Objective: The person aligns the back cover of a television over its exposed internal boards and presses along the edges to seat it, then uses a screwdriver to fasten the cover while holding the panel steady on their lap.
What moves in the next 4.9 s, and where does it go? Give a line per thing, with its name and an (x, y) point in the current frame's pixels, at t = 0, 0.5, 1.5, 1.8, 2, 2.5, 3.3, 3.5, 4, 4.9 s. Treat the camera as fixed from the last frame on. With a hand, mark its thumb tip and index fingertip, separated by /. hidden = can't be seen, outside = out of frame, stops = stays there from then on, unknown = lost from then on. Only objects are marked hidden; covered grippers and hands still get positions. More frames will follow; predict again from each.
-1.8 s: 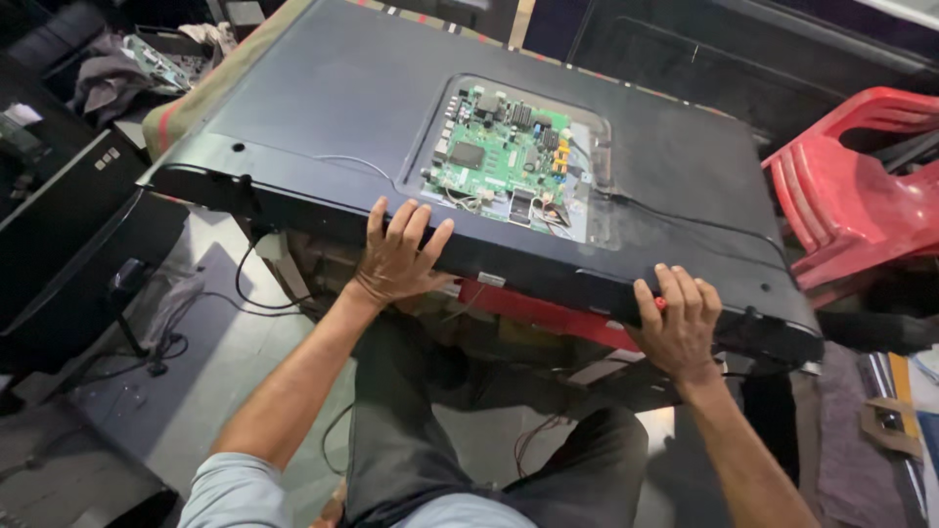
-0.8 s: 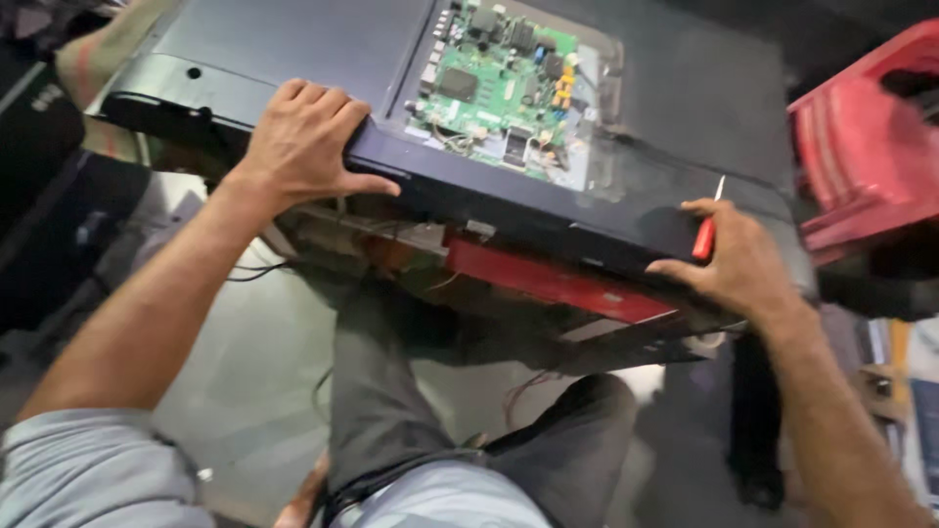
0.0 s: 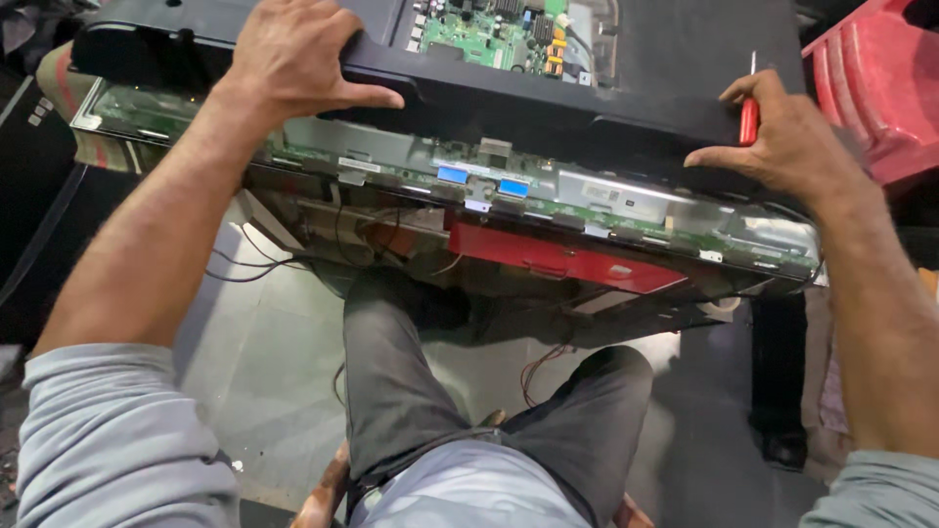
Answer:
black television back cover: (469, 51) (470, 49) (472, 71) stops
red-handled screwdriver: (750, 109) (744, 120) hidden hidden hidden (532, 162) (558, 176) hidden hidden hidden
blue-tipped flat ribbon cable: (512, 189) (512, 189) (524, 193) (529, 194) (525, 197) (514, 193) (518, 208) stops
left hand: (392, 106)/(337, 47) (402, 109)/(355, 28) (518, 202)/(515, 189) (528, 198)/(533, 195) (523, 195)/(532, 204) (507, 185)/(517, 204) (515, 221)/(526, 217) (514, 226)/(525, 218) (512, 223)/(522, 211) (500, 223)/(514, 214)
right hand: (691, 168)/(735, 94) (689, 167)/(728, 106) (544, 199)/(542, 188) (550, 202)/(549, 189) (544, 206)/(541, 191) (532, 195)/(530, 184) (542, 204)/(541, 183) (528, 206)/(524, 182) (534, 207)/(518, 179) (534, 228)/(529, 209)

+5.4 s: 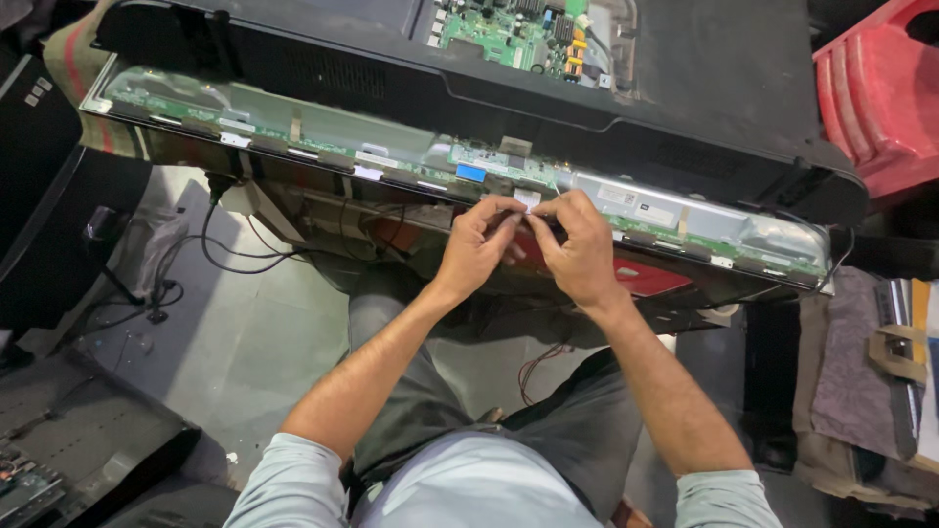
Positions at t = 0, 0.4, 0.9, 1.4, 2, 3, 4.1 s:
blue-tipped flat ribbon cable: (527, 201) (531, 203) (531, 203) (534, 179) stops
left hand: (517, 219)/(525, 212) (517, 226)/(521, 211) (513, 227)/(521, 210) (495, 203)/(497, 186) (145, 113)/(162, 118) (224, 199)/(200, 171) (231, 177)/(224, 167)
right hand: (532, 222)/(537, 210) (537, 225)/(544, 218) (540, 225)/(546, 212) (561, 192)/(562, 183) unknown

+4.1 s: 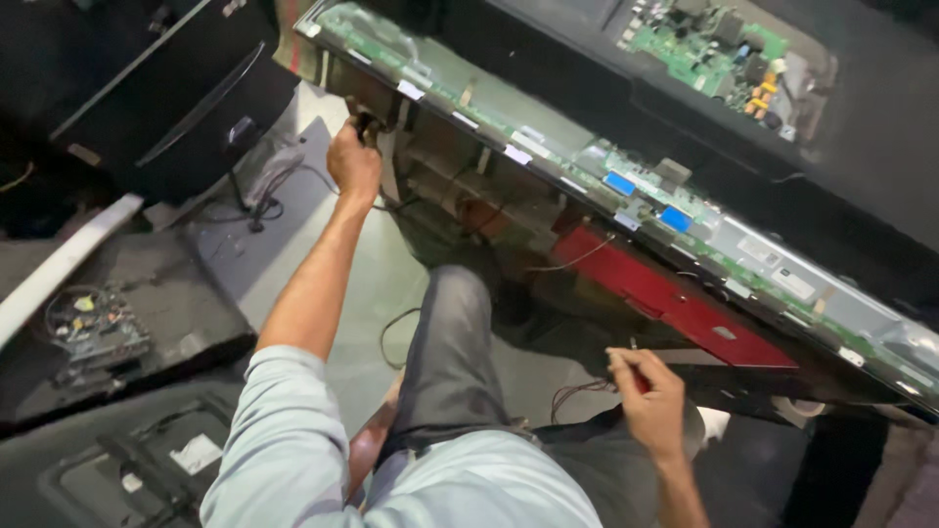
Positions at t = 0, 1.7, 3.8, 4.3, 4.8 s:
black television back cover: (675, 95) (664, 106) (654, 103) (653, 98) (631, 131)
left hand: (369, 126)/(367, 115) (539, 103)/(518, 27) outside outside (373, 33)/outside
right hand: (619, 359)/(615, 349) (846, 308)/(928, 232) (520, 149)/(560, 61) (490, 131)/(521, 59) (825, 260)/(862, 233)

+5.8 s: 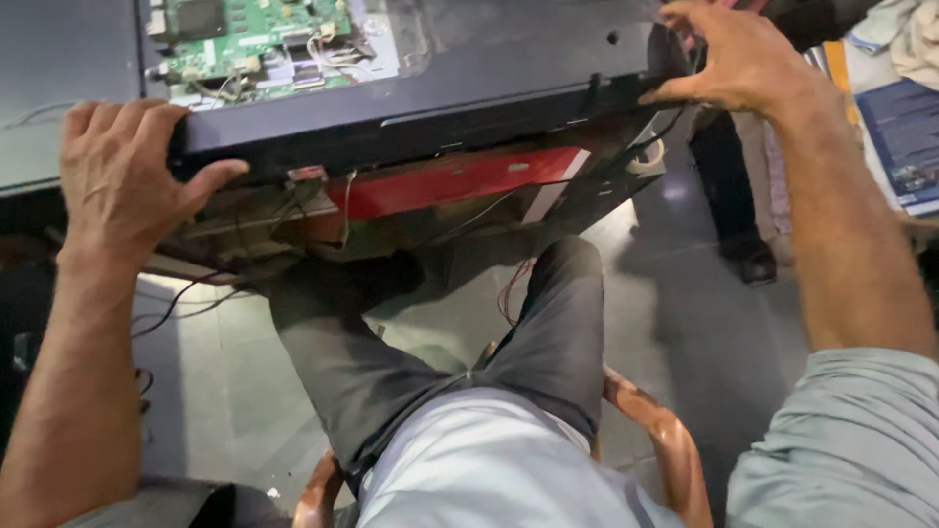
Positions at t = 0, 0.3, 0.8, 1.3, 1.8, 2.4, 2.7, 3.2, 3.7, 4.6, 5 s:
black television back cover: (301, 70) (311, 70) (295, 57) (289, 68) (282, 86) (285, 92) (283, 94) (248, 55) outside (305, 26) (307, 17)
red-handled screwdriver: hidden hidden hidden hidden hidden hidden hidden hidden (520, 86) (528, 109) (584, 77)
left hand: (238, 172)/(169, 131) (246, 181)/(174, 124) (250, 193)/(183, 115) (304, 177)/(251, 97) (300, 171)/(242, 104) (296, 176)/(240, 108) (303, 174)/(243, 110) (392, 159)/(328, 50) (453, 129)/(440, 57) (455, 142)/(444, 60) (460, 142)/(442, 48)
right hand: (655, 101)/(674, 16) (658, 120)/(709, 76) (723, 52)/(741, 39) (583, 123)/(604, 50) (594, 117)/(616, 34) (594, 119)/(617, 33) (593, 124)/(612, 26) (555, 133)/(558, 22) (523, 131)/(506, 44) (528, 140)/(510, 61) (579, 140)/(563, 26)

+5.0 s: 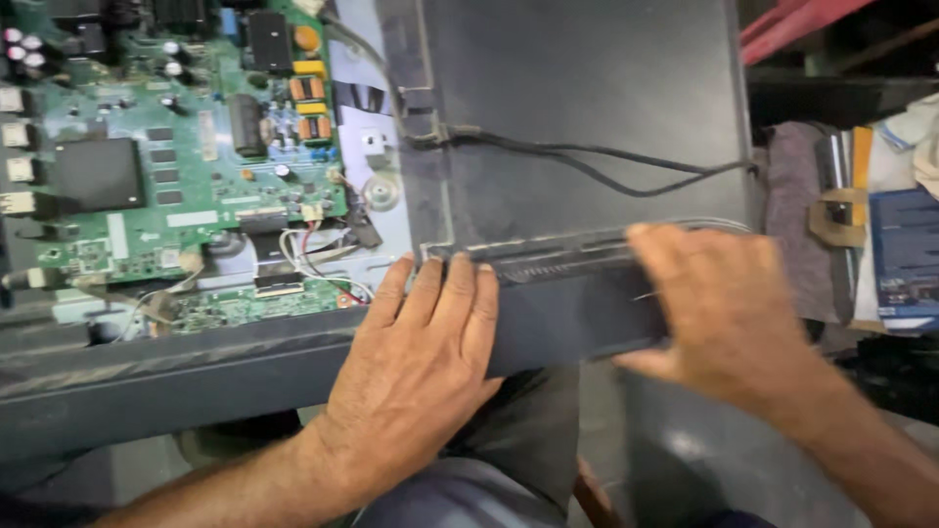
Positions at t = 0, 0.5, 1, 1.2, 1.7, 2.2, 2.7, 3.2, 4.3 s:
black television back cover: (279, 169) (332, 159) (345, 159) (334, 162) (260, 137) (82, 231) (55, 227) (85, 206) (101, 220)
red-handled screwdriver: (650, 295) (689, 286) (691, 297) (689, 295) (480, 290) (217, 285) outside outside outside
left hand: (488, 381)/(481, 268) (597, 305)/(605, 244) (593, 302)/(607, 244) (589, 309)/(602, 253) (605, 287)/(617, 231) outside outside outside outside
right hand: (626, 357)/(638, 229) (684, 312)/(688, 245) (671, 324)/(691, 246) (676, 317)/(688, 248) (652, 292)/(667, 185) outside outside outside outside

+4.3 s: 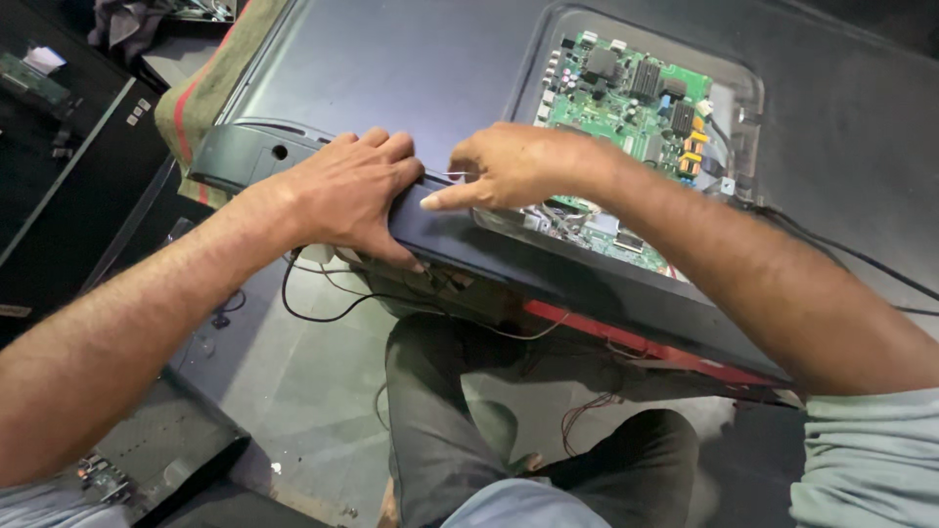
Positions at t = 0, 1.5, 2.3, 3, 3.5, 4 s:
black television back cover: (602, 158) (601, 169) (585, 164) (579, 164) (569, 165) (574, 198)
red-handled screwdriver: (458, 175) (436, 215) (443, 209) (393, 183) (390, 181) hidden
left hand: (412, 266)/(402, 182) (402, 211)/(439, 163) (359, 209)/(376, 166) (243, 113)/(245, 114) (192, 95)/(234, 106) (313, 158)/(301, 145)
right hand: (429, 211)/(459, 174) (461, 222)/(463, 197) (446, 260)/(465, 198) (379, 248)/(421, 181) (373, 248)/(420, 181) (627, 297)/(661, 239)

